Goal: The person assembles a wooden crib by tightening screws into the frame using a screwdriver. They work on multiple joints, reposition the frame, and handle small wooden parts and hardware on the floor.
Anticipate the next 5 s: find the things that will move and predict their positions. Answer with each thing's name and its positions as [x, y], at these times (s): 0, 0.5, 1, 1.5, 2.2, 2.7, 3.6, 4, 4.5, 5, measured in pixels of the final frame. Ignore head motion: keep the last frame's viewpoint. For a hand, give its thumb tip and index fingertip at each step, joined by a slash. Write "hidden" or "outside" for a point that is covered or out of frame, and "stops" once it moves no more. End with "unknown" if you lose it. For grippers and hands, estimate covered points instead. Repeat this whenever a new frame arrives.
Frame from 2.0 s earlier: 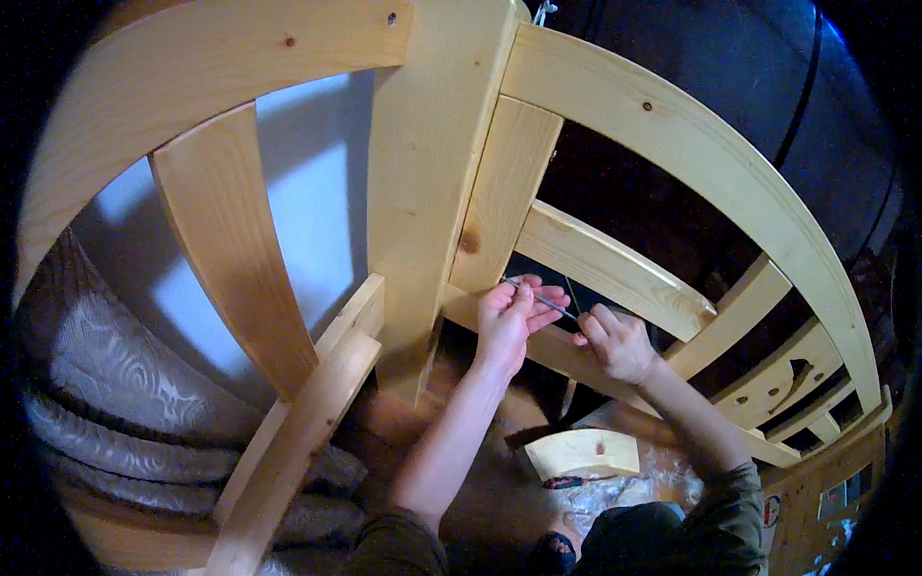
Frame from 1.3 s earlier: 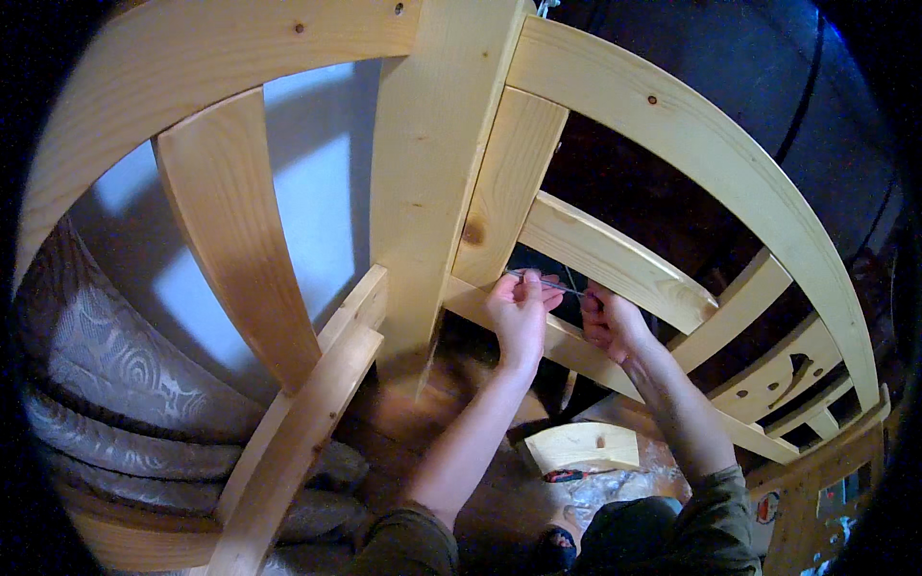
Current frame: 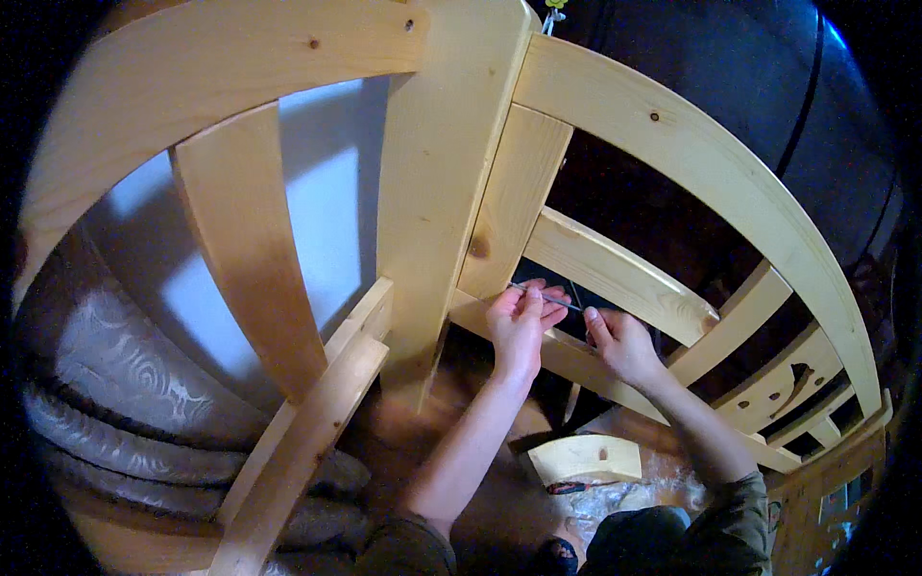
long metal hex key: [553, 300] [555, 301] [554, 306] [553, 300] [555, 302] [555, 304] [546, 298] [561, 300] [619, 237] [602, 194]
left hand: [535, 284]/[545, 285] [543, 289]/[546, 286] [543, 290]/[546, 289] [536, 284]/[544, 284] [545, 284]/[556, 286] [542, 290]/[551, 290] [539, 285]/[547, 287] [550, 291]/[558, 288] [595, 215]/[608, 209] [580, 174]/[592, 171]
right hand: [589, 311]/[593, 341] [586, 330]/[597, 334] [601, 342]/[593, 321] [586, 321]/[594, 339] [588, 305]/[592, 337] [584, 313]/[586, 347] [583, 305]/[586, 342] [593, 312]/[589, 342] [653, 275]/[655, 290] [644, 224]/[653, 239]

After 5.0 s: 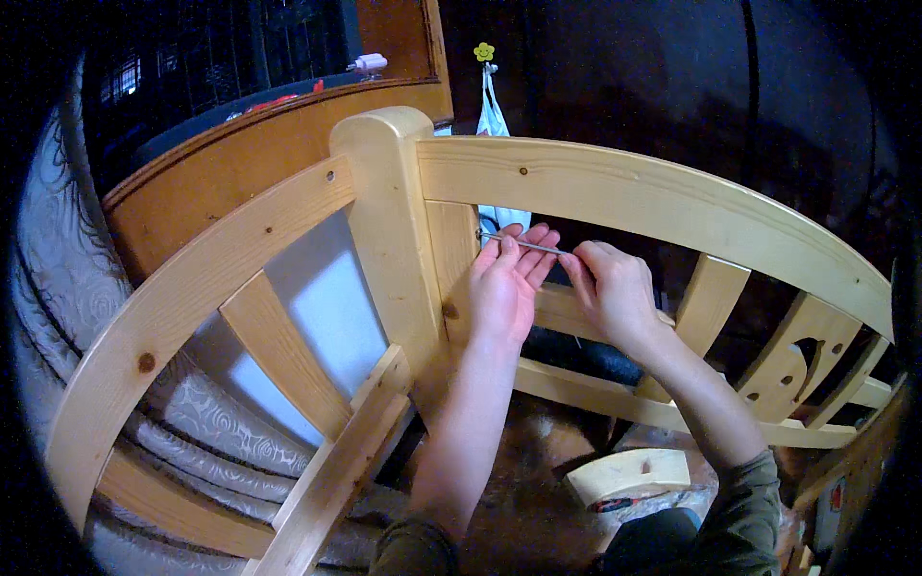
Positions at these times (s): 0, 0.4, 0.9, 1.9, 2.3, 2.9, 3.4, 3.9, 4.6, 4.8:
left hand: [505, 234]/[520, 226] [509, 231]/[524, 225] [522, 226]/[532, 227] stops
right hand: [568, 260]/[586, 268] [569, 249]/[590, 266] [575, 233]/[595, 263] [585, 226]/[593, 270] [584, 258]/[605, 249] [578, 259]/[596, 247] [576, 250]/[596, 278] [580, 228]/[598, 263] [570, 246]/[592, 275] [585, 280]/[593, 240]

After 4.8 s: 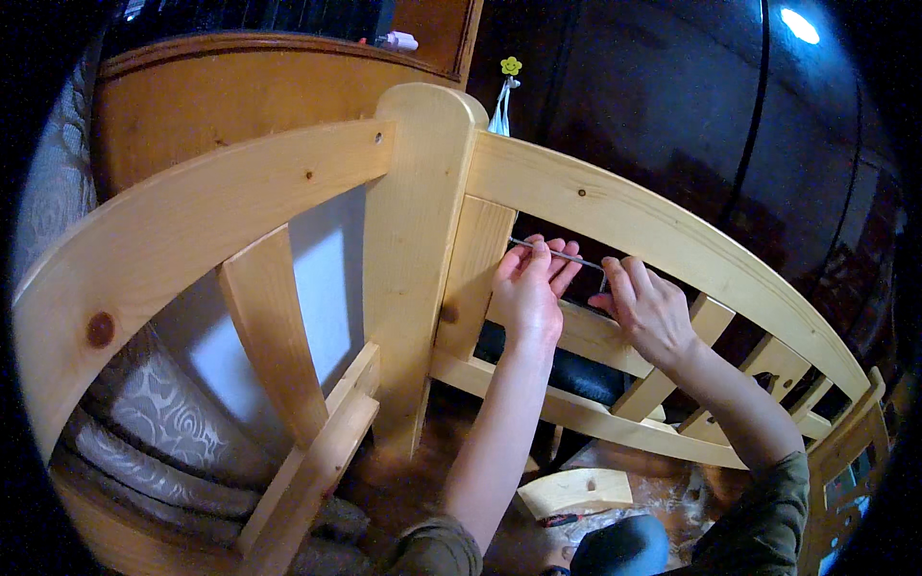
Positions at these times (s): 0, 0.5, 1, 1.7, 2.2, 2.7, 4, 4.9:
long metal hex key: [562, 255] [557, 259] [565, 256] [592, 364] [571, 371] [569, 385] [830, 408] [830, 402]
left hand: [541, 239]/[544, 239] [540, 242]/[545, 244] [548, 244]/[554, 246] [443, 296]/[361, 259] [438, 294]/[359, 261] [525, 357]/[490, 335] [825, 415]/[823, 414] [827, 403]/[818, 404]
right hand: [599, 301]/[613, 266] [602, 299]/[604, 275] [614, 261]/[619, 267] [610, 304]/[605, 323] [574, 338]/[581, 334] [581, 357]/[587, 355] [824, 432]/[824, 427] [831, 399]/[824, 404]

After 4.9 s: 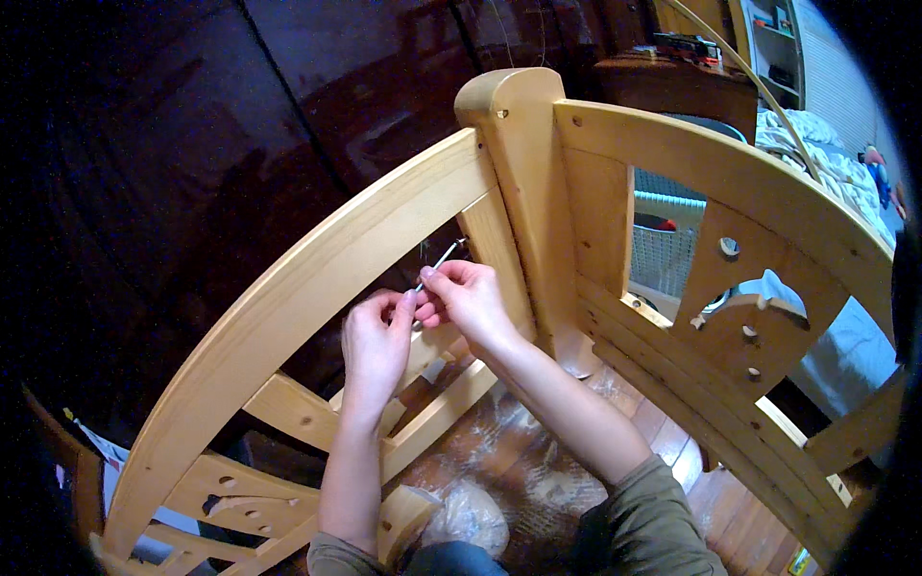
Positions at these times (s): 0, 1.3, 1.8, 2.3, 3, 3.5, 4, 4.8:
long metal hex key: [434, 269] [418, 270] [421, 272] [410, 271] [420, 271] stops
left hand: [413, 295]/[408, 308] [377, 286]/[391, 318] [383, 294]/[381, 305] [370, 296]/[380, 310] [382, 295]/[387, 313] [397, 309]/[383, 317] [386, 297]/[397, 309] [386, 300]/[386, 293]
right hand: [427, 268]/[424, 287] [420, 258]/[417, 275] [423, 257]/[417, 270] [426, 252]/[420, 261] [432, 251]/[425, 265] [439, 252]/[428, 253] stops

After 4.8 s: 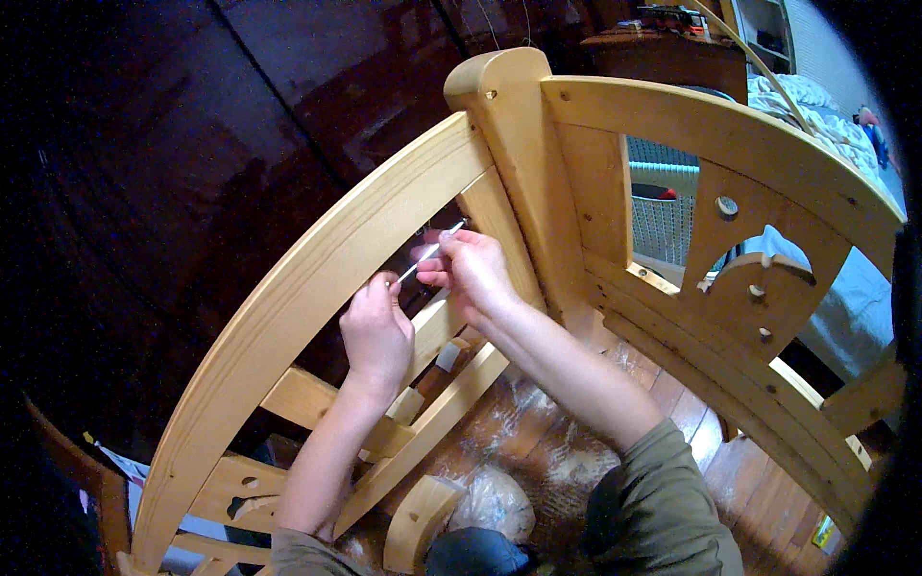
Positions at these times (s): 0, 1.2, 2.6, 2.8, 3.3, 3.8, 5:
left hand: [395, 286]/[394, 280] [397, 289]/[391, 300] [401, 278]/[402, 290] [407, 280]/[402, 279] [394, 271]/[402, 282] [425, 289]/[433, 305] [412, 278]/[423, 286]
right hand: [441, 232]/[429, 239] [445, 222]/[437, 235] [456, 227]/[441, 235] [460, 225]/[445, 230] [459, 224]/[445, 232] [458, 228]/[445, 236] [447, 235]/[432, 245]

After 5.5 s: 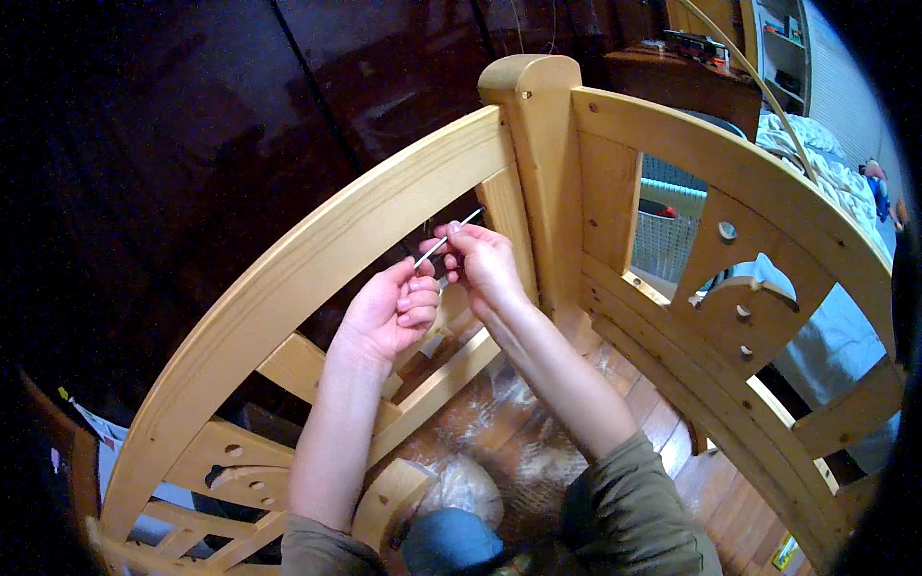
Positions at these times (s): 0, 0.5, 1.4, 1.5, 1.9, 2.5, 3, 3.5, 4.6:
long metal hex key: [442, 240] [442, 236] [449, 234] [448, 236] [447, 238] [448, 239] [436, 244] [438, 241] [483, 356]
left hand: [411, 258]/[424, 267] [412, 257]/[418, 263] [426, 263]/[415, 258] [427, 266]/[420, 269] [420, 253]/[422, 264] [425, 273]/[426, 290] [411, 278]/[419, 294] [408, 271]/[409, 289] [457, 368]/[452, 372]
right hand: [451, 224]/[438, 233] [449, 222]/[437, 234] [466, 217]/[452, 217] [465, 218]/[450, 218] [460, 215]/[447, 232] [571, 204]/[576, 194] [603, 218]/[597, 212] [628, 242]/[658, 215] [592, 227]/[606, 241]

